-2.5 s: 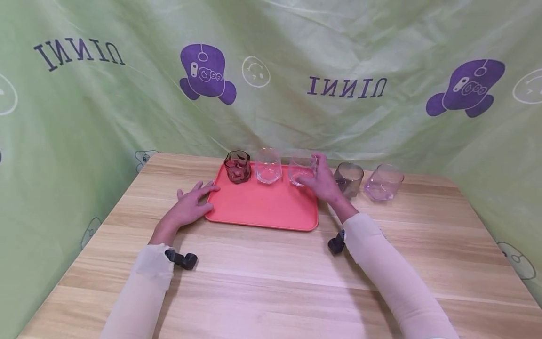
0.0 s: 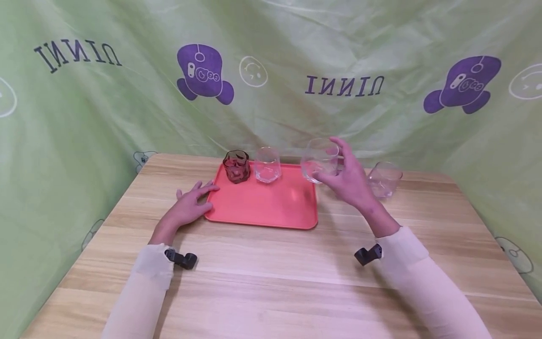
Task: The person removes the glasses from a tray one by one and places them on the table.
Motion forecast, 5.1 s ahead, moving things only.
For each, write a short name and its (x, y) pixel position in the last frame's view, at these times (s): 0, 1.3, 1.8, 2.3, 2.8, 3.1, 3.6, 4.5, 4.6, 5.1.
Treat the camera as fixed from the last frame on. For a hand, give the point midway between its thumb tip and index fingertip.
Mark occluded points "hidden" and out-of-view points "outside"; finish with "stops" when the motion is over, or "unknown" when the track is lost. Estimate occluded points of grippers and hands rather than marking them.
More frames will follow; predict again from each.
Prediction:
clear glass: (319, 161) (407, 155) (430, 155) (439, 166) (431, 177) (428, 182) (425, 185) stops
right hand: (322, 156) (417, 144) (444, 147) (451, 157) (442, 169) (439, 173) (434, 175) (431, 178) (432, 179) (424, 162)

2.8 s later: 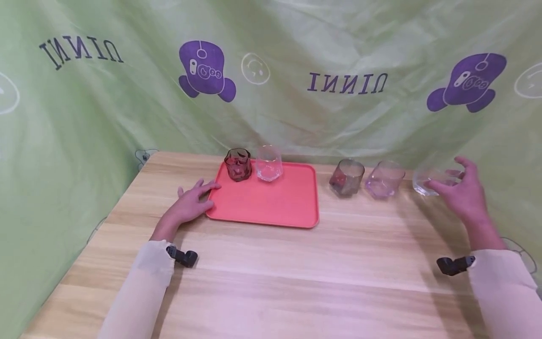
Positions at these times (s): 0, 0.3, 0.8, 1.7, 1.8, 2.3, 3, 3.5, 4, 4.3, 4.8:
clear glass: (434, 176) (431, 180) (428, 184) stops
right hand: (445, 168) (442, 172) (437, 174) (434, 177) (435, 177) (428, 161) (344, 158) (300, 169) (284, 167) (278, 163) (270, 159)

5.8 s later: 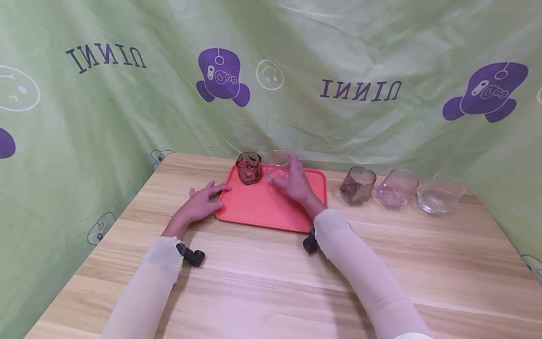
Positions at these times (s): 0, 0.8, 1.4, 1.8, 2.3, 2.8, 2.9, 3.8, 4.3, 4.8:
clear gold-rimmed glass: (279, 168) (279, 167) (280, 167) (287, 168) (300, 174) (317, 181) (321, 183) (369, 196) (399, 209) (423, 213)
right hand: (278, 165) (278, 163) (278, 163) (286, 164) (298, 170) (316, 178) (320, 180) (373, 194) (403, 208) (428, 211)

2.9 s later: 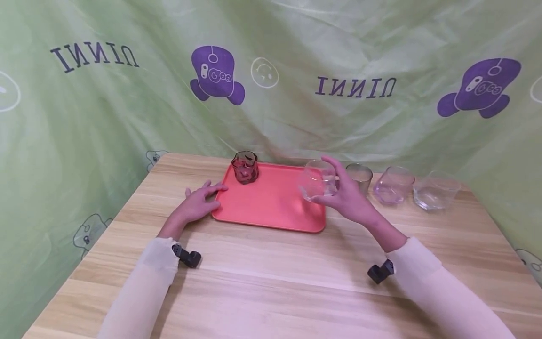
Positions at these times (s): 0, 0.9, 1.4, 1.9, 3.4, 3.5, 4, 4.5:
clear gold-rimmed glass: (318, 182) (366, 194) (396, 206) (419, 210) (435, 214) stops
right hand: (317, 178) (370, 191) (400, 205) (424, 208) (443, 210) stops

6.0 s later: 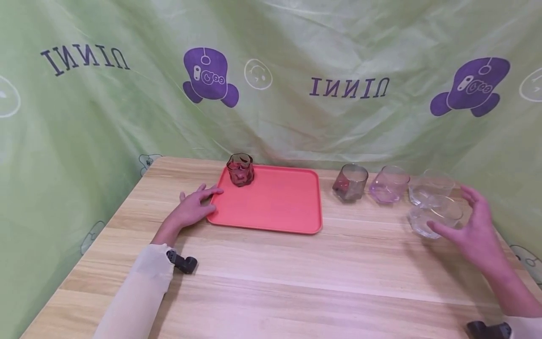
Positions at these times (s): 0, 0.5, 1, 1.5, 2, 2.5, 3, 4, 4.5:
right hand: (449, 204) (419, 197) (368, 190) (330, 186) (294, 183) (270, 175) (254, 168) (242, 165) (241, 165)

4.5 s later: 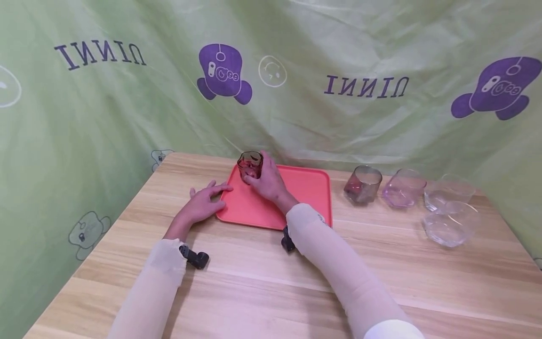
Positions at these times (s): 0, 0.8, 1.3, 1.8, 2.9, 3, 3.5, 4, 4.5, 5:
dark brown textured glass: (250, 167) (251, 166) (254, 168) (261, 173) (319, 197) (324, 200) (354, 212) (381, 217) (396, 217) hidden
right hand: (252, 163) (251, 164) (254, 166) (261, 170) (321, 197) (327, 199) (358, 212) (386, 217) (402, 217) unknown

